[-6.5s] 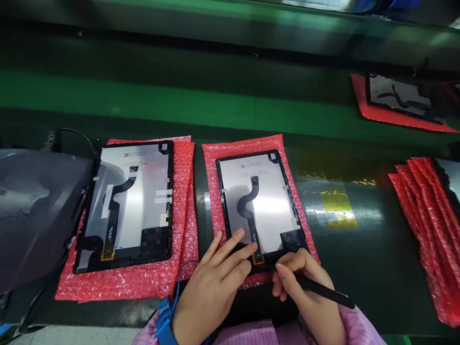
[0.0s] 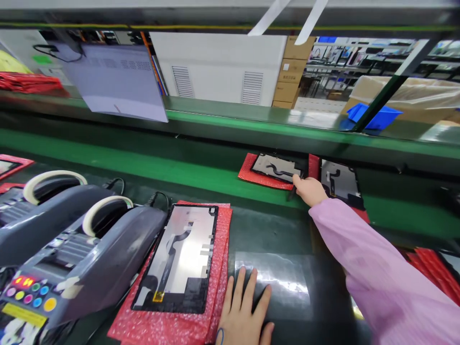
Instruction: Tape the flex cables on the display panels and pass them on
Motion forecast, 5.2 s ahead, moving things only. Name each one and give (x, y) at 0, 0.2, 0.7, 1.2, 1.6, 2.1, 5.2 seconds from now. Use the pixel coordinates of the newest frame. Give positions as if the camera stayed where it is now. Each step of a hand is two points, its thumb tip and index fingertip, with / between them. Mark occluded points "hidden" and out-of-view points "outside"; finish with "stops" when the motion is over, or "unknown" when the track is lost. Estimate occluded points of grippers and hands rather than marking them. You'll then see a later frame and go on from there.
black tweezers: (293, 190) (290, 191) (410, 314) (399, 303) (411, 311) outside hidden
display panel with flex cable: (277, 169) (270, 169) (280, 265) (291, 286) (288, 281) stops
red bubble wrap bag: (269, 172) (257, 176) (239, 249) (254, 255) (258, 260) stops
piece of yellow tape: hidden hidden hidden (354, 280) (354, 276) (292, 339) (290, 341)
left hand: (258, 317)/(270, 288) (263, 296)/(256, 257) (272, 283)/(257, 261) (260, 302)/(240, 263) (273, 341)/(287, 315) outside/(295, 337) outside/(42, 343)
right hand: (301, 187)/(294, 184) (292, 190)/(290, 187) (386, 285)/(363, 280) (358, 277)/(368, 293) (370, 283)/(385, 306) outside unknown

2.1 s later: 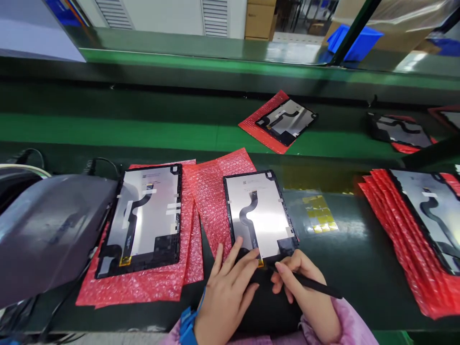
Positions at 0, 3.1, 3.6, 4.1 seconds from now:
black tweezers: (308, 282) hidden hidden (325, 296)
left hand: (246, 279)/(261, 262) outside outside outside

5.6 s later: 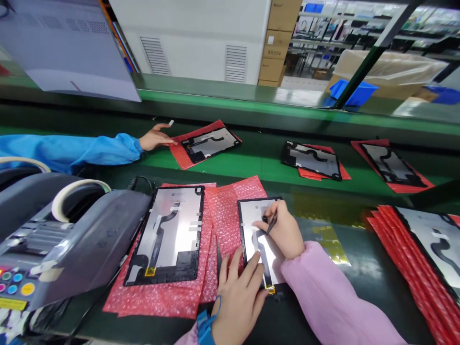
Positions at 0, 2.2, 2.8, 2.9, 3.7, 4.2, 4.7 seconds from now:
black tweezers: (272, 222) (372, 228) (367, 240) (361, 247) (366, 259) (310, 288) (298, 286)
display panel with flex cable: (313, 160) (273, 251) (255, 222) (249, 219) (262, 230) stops
red bubble wrap bag: (320, 166) (291, 275) (283, 265) (274, 264) (284, 264) stops
piece of yellow tape: hidden hidden hidden hidden (326, 242) (258, 266) (263, 269)
left hand: (258, 289)/(265, 269) (253, 252)/(262, 229) (248, 240)/(232, 218) (242, 236)/(222, 216) (253, 271)/(259, 254) (250, 283)/(258, 265) (245, 285)/(255, 268)
right hand: (258, 218)/(274, 216) (339, 217)/(352, 216) (351, 223)/(339, 228) (342, 233)/(339, 239) (342, 239)/(345, 253) (285, 268)/(292, 286) (276, 265)/(284, 284)

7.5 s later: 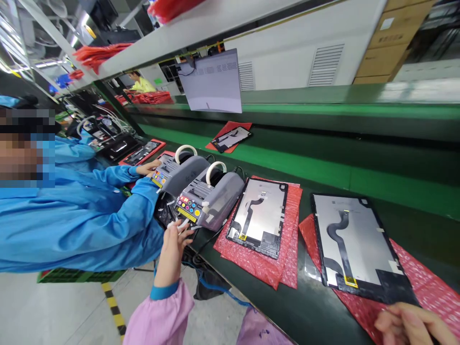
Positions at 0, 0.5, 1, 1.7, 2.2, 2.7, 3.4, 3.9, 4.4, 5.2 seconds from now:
black tweezers: hidden hidden (433, 333) (367, 219) (356, 224) (400, 210) (417, 141) (420, 175) outside outside
display panel with flex cable: (356, 247) (356, 247) (356, 247) (356, 247) (356, 247) (356, 247) (361, 141) (350, 128) stops
red bubble wrap bag: (385, 287) (385, 287) (385, 287) (385, 287) (385, 287) (385, 287) (358, 176) (332, 146) stops
piece of yellow tape: (351, 282) (351, 282) (351, 282) (351, 282) (351, 282) (351, 282) (338, 170) hidden hidden hidden
strip of white tape: (180, 225) (187, 225) (354, 305) (338, 220) (330, 223) (334, 228) hidden hidden hidden hidden
left hand: (177, 222)/(184, 220) (188, 229)/(191, 222) (348, 340)/(358, 317) (332, 265)/(357, 263) (330, 262)/(340, 252) (338, 271)/(343, 255) (338, 281)/(352, 265) unknown

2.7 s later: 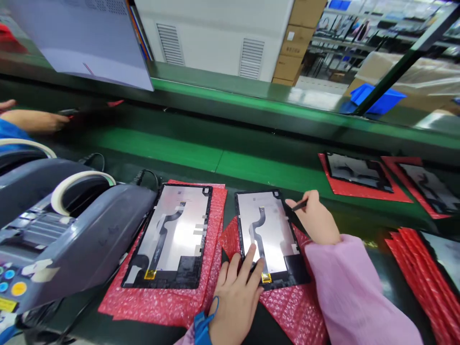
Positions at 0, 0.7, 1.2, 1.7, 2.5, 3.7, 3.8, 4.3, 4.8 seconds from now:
black tweezers: (299, 205) (307, 146) (309, 170) (407, 150) (376, 264) (334, 328) (331, 325) (326, 320) (326, 321)
display panel with flex cable: (269, 238) (269, 147) (258, 134) stops
display panel with flex cable: (357, 171) (357, 171) (338, 162) (367, 121) hidden (280, 242) stops
red bubble wrap bag: (284, 283) (268, 189) (242, 156) stops
red bubble wrap bag: (361, 179) (361, 179) (342, 170) (337, 156) hidden (275, 248) stops
piece of yellow tape: (267, 279) (255, 176) hidden hidden hidden hidden hidden hidden hidden
piece of yellow tape: hidden hidden hidden hidden (342, 249) (277, 288) stops
right hand: (283, 203)/(298, 204) (289, 141)/(298, 147) (302, 170)/(305, 164) (382, 144)/(380, 128) (356, 249)/(352, 252) (301, 299)/(303, 317) (299, 298)/(301, 316) (293, 296)/(300, 311) (294, 297)/(300, 313)

